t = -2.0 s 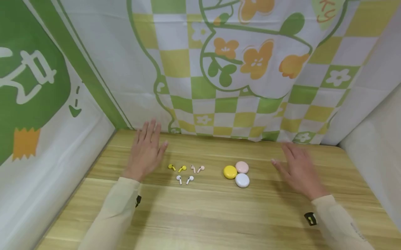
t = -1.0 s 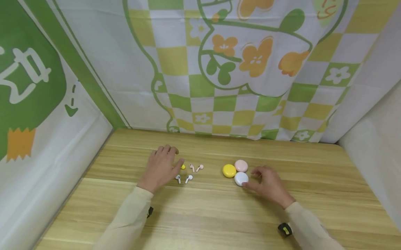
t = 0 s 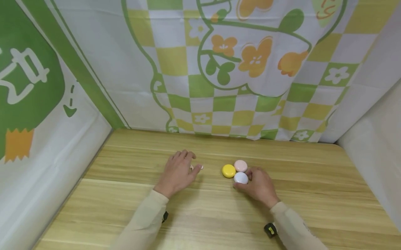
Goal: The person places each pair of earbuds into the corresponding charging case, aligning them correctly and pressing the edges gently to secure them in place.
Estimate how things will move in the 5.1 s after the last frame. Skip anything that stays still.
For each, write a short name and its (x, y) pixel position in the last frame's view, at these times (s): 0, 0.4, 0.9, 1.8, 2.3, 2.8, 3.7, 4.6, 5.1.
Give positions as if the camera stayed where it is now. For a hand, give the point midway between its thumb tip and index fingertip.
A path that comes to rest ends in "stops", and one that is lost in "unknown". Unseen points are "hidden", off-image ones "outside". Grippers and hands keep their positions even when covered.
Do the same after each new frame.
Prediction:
white round charging case: (241, 178) (241, 178) (241, 179) (240, 178) (238, 176) (234, 175) (230, 177) stops
left hand: (193, 161) (196, 164) (199, 164) (201, 168) (209, 170) (216, 172) (220, 176) stops
right hand: (233, 180) (233, 179) (233, 179) (232, 178) (231, 176) (227, 175) (222, 177) (225, 175) (226, 175)

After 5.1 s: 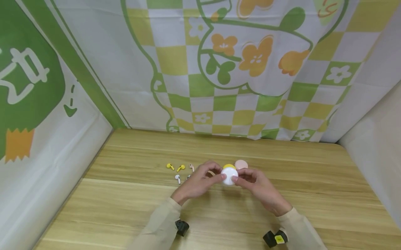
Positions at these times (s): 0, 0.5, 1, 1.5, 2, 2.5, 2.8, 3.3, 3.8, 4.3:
left hand: (219, 174) (219, 173) (220, 171) (219, 169) (215, 167) (194, 158) (189, 156) (183, 160) (174, 172) (173, 175)

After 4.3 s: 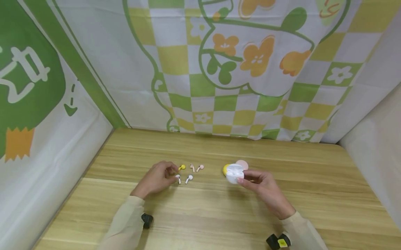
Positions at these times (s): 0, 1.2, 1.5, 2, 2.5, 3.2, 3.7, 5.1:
white earbud: (179, 178) (177, 178) (178, 178) (178, 178) (179, 174) (195, 169) (213, 167) (224, 169)
left hand: (173, 175) (174, 177) (174, 177) (174, 177) (175, 173) (189, 169) (208, 166) (218, 167)

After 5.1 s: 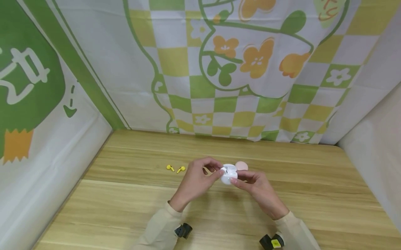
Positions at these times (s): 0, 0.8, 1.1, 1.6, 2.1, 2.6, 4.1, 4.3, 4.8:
white earbud: (189, 180) (189, 180) (189, 180) (189, 180) (189, 180) (189, 180) (189, 178) (190, 178) (203, 170)
left hand: (218, 169) (218, 169) (216, 169) (201, 167) (188, 174) (186, 177) (185, 178) (186, 176) (198, 168)

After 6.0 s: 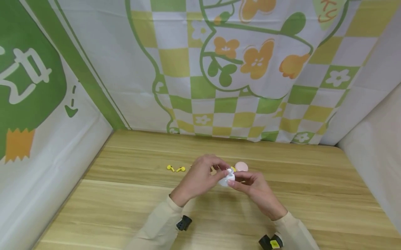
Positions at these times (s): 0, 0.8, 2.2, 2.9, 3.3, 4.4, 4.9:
left hand: (224, 170) (223, 170) (216, 168) (218, 170) (218, 172) (219, 176) (219, 177)

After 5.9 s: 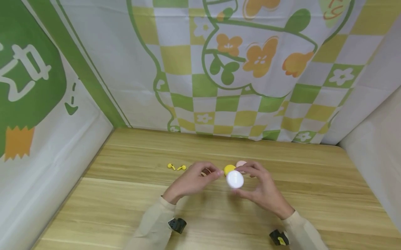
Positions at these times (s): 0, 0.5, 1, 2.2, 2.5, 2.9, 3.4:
white round charging case: (235, 180) (251, 176) (267, 172) (276, 174) stops
left hand: (216, 173) (200, 165) (193, 163) (189, 161) (189, 162) (189, 161) (186, 160)
right hand: (227, 180) (243, 176) (258, 171) (267, 173) stops

